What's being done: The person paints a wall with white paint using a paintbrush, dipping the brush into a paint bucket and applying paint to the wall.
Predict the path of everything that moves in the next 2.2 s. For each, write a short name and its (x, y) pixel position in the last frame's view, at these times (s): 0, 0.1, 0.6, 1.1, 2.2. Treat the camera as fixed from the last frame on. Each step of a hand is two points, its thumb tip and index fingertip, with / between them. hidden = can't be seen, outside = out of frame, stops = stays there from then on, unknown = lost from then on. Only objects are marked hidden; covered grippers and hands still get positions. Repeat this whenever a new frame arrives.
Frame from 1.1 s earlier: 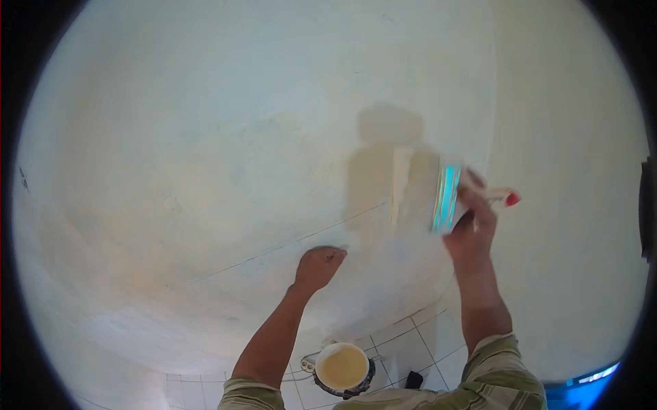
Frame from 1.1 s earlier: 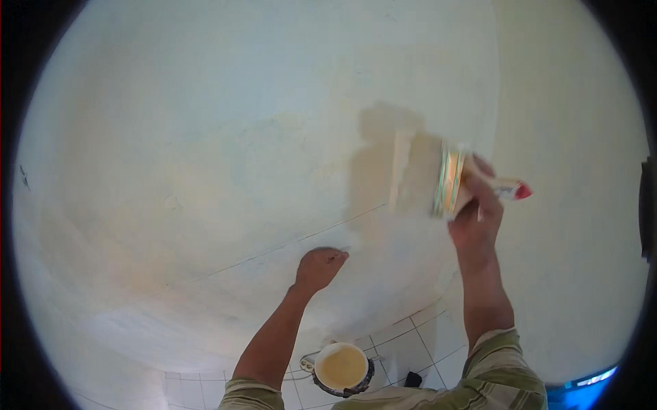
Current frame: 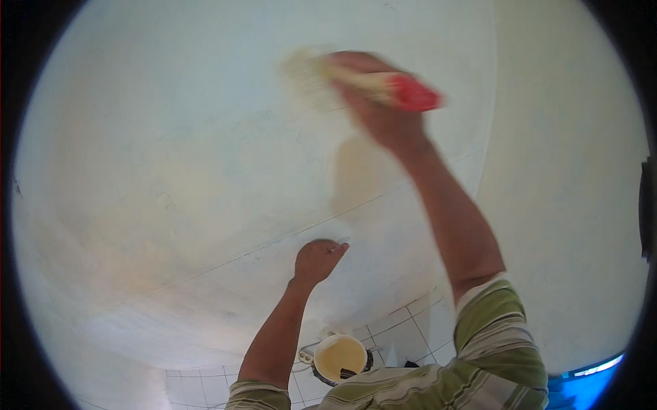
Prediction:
paintbrush with red-tipped handle: (359, 82) (435, 79) (182, 174) (456, 91) (320, 192)
right hand: (336, 86)/(332, 68) (411, 73)/(414, 58) (182, 175)/(168, 155) (428, 87)/(432, 73) (301, 187)/(299, 170)

